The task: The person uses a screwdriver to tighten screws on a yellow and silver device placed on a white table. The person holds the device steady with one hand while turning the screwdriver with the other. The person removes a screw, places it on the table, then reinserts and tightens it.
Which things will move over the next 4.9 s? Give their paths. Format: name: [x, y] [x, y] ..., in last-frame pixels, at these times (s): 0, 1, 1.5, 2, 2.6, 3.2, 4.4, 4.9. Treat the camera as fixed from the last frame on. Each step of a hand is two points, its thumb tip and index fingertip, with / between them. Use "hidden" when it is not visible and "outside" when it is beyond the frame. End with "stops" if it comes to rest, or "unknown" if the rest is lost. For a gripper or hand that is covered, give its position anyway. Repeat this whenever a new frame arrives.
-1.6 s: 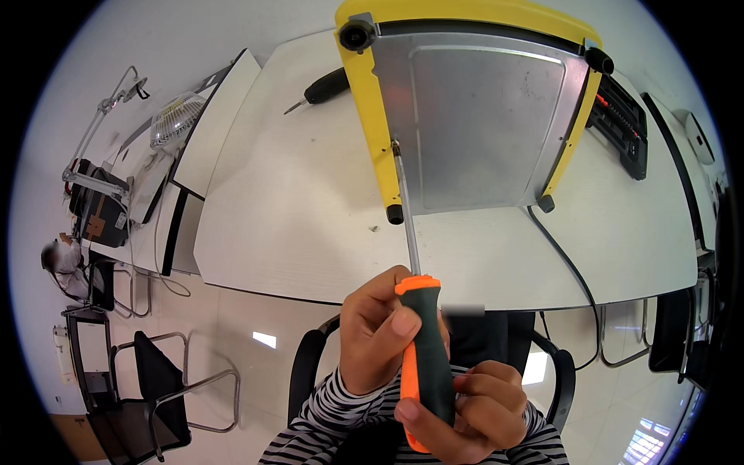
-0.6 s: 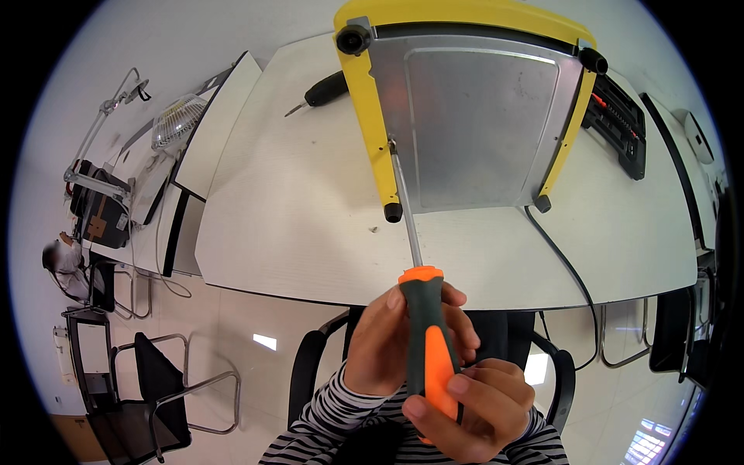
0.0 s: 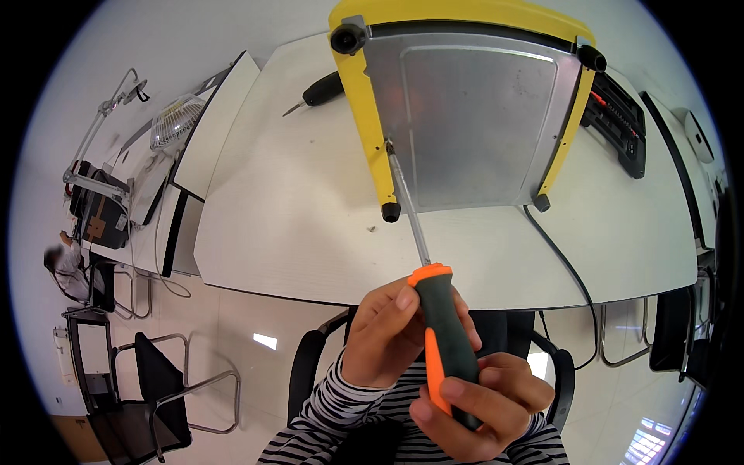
left hand: [391, 289]/[457, 295] [401, 271]/[473, 288] [408, 288]/[475, 293] [434, 292]/[476, 298] [435, 303]/[479, 302] [433, 294]/[476, 294] [388, 288]/[452, 287] [406, 307]/[451, 280]
right hand: [427, 392]/[418, 412] [425, 373]/[409, 396] [430, 369]/[414, 394] [421, 372]/[415, 386] [446, 362]/[431, 363] [440, 357]/[426, 366] [438, 376]/[428, 372] [432, 376]/[421, 372]

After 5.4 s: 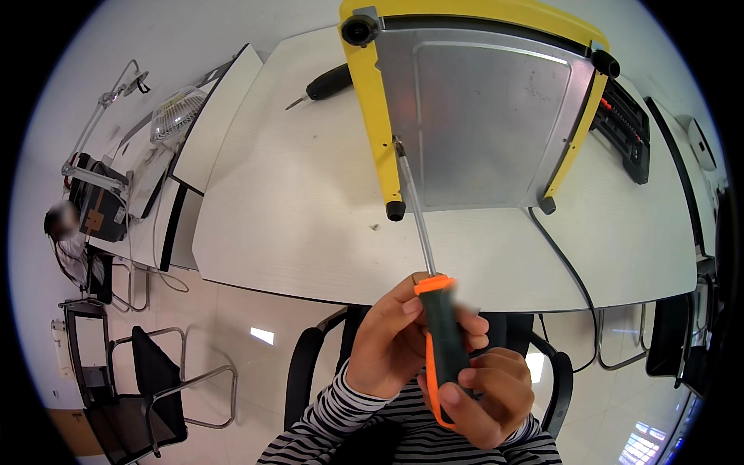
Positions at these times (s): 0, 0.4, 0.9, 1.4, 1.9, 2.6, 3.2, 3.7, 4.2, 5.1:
orange and dark green screwdriver: [436, 295] [438, 295] [445, 305] [498, 342] [501, 335] [497, 319] [474, 311] stops
small silver screw: [398, 139] [398, 139] [402, 145] [402, 218] [384, 253] [371, 246] [381, 239] stops
left hand: [399, 294]/[451, 275] [407, 294]/[456, 291] [421, 306]/[458, 300] [384, 274]/[399, 242] [374, 261]/[380, 241] [366, 250]/[365, 242] [378, 246]/[378, 230] [381, 246]/[375, 223] [376, 245]/[378, 237] [378, 250]/[375, 235]
right hand: [431, 385]/[424, 395] [431, 387]/[422, 391] [433, 393]/[429, 398] [488, 402]/[535, 406] [525, 389]/[560, 360] [528, 371]/[554, 336] [504, 363]/[535, 330] [499, 367]/[534, 323] stops

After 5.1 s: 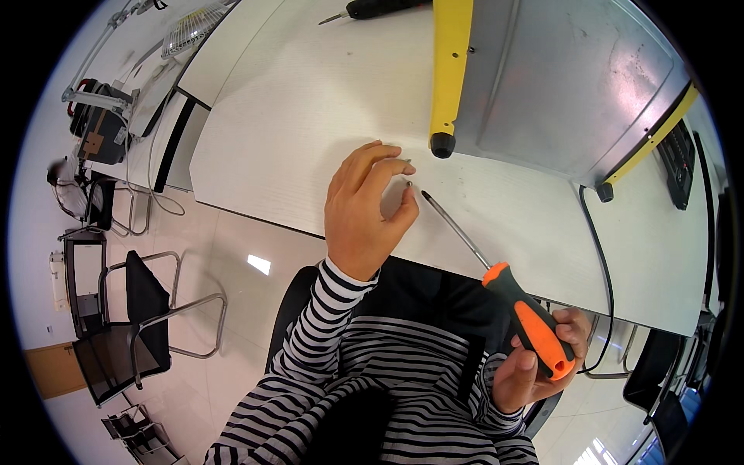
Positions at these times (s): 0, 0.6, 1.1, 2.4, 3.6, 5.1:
orange and dark green screwdriver: [501, 281] [526, 277] [529, 273] [523, 275] [453, 300] [470, 250]
small silver screw: [409, 183] [413, 184] [412, 192] [408, 197] [378, 186] [466, 57]
left hand: [403, 190]/[404, 172] [403, 185]/[406, 176] [396, 192]/[404, 184] [397, 197]/[405, 190] [369, 180]/[368, 147] [452, 276]/[459, 220]
right hand: [520, 357]/[563, 318] [579, 334]/[589, 290] [584, 331]/[588, 285] [577, 326]/[579, 282] [456, 345]/[463, 306] [490, 301]/[439, 263]

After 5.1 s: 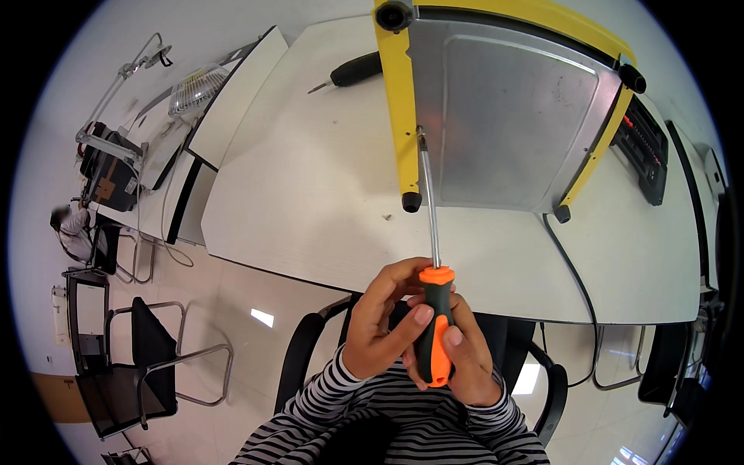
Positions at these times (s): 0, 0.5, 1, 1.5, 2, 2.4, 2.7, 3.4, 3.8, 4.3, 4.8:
orange and dark green screwdriver: [437, 284] [431, 286] [414, 286] [416, 287] [411, 286] [420, 283] [424, 284] [426, 284] [425, 279] [429, 279] [431, 280]
left hand: [423, 305]/[427, 261] [424, 310]/[423, 264] [390, 305]/[406, 260] [395, 298]/[433, 300] [393, 309]/[441, 307] [415, 313]/[440, 302] [400, 310]/[447, 307] [405, 319]/[449, 294] [426, 313]/[441, 273] [424, 314]/[446, 277] [413, 312]/[446, 281]
right hand: [456, 321]/[416, 297] [449, 321]/[403, 302] [437, 310]/[377, 310] [427, 371]/[390, 315] [421, 381]/[384, 353] [415, 375]/[396, 344] [448, 358]/[390, 351] [453, 369]/[387, 337] [425, 374]/[404, 336] [442, 373]/[411, 331] [466, 352]/[393, 340]

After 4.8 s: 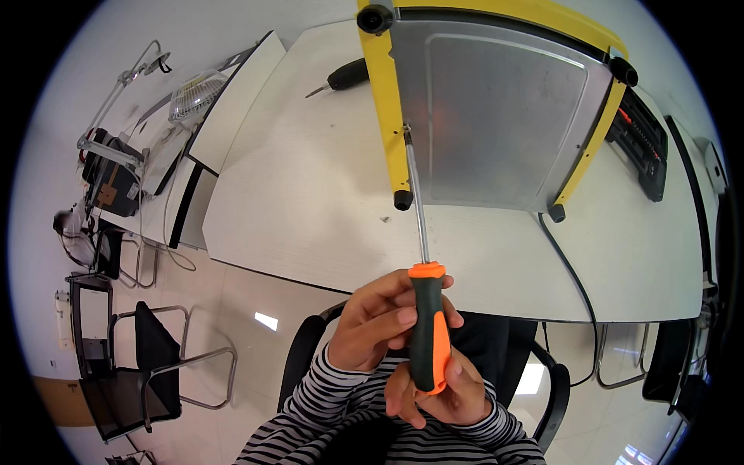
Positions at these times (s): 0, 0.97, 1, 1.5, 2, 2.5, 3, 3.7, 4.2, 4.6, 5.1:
left hand: [408, 312]/[441, 281] [412, 317]/[444, 275] [411, 317]/[443, 275] [409, 323]/[451, 287] [421, 308]/[433, 270] [421, 319]/[445, 280] [409, 318]/[462, 298] [421, 319]/[462, 285] [440, 324]/[444, 278] [411, 331]/[453, 294] [433, 335]/[440, 277]
right hand: [462, 351]/[390, 340] [426, 383]/[407, 319] [419, 385]/[406, 320] [461, 368]/[387, 363] [444, 351]/[388, 345] [470, 356]/[397, 356] [472, 354]/[391, 364] [473, 360]/[391, 363] [420, 375]/[404, 355] [460, 364]/[380, 369] [410, 375]/[398, 348]

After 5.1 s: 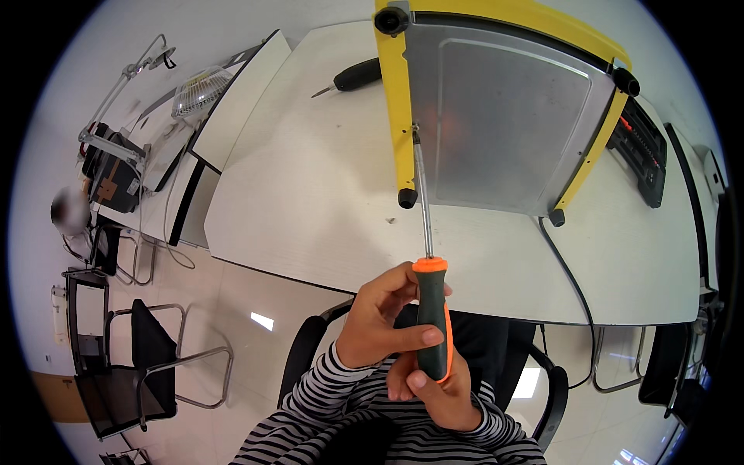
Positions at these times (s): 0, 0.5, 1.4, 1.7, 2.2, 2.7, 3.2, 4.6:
orange and dark green screwdriver: [430, 274] [423, 277] [417, 274] stops
left hand: [436, 334]/[443, 278] [416, 332]/[438, 274] [426, 322]/[427, 278] [418, 316]/[441, 277] [417, 327]/[424, 271] [397, 320]/[438, 275] [411, 319]/[431, 271] [408, 336]/[422, 274]
right hand: [413, 373]/[400, 347] [450, 366]/[383, 364] [445, 353]/[388, 349] [417, 370]/[378, 357] [418, 374]/[390, 338] [436, 387]/[364, 380] [397, 394]/[387, 362] [425, 378]/[383, 364]

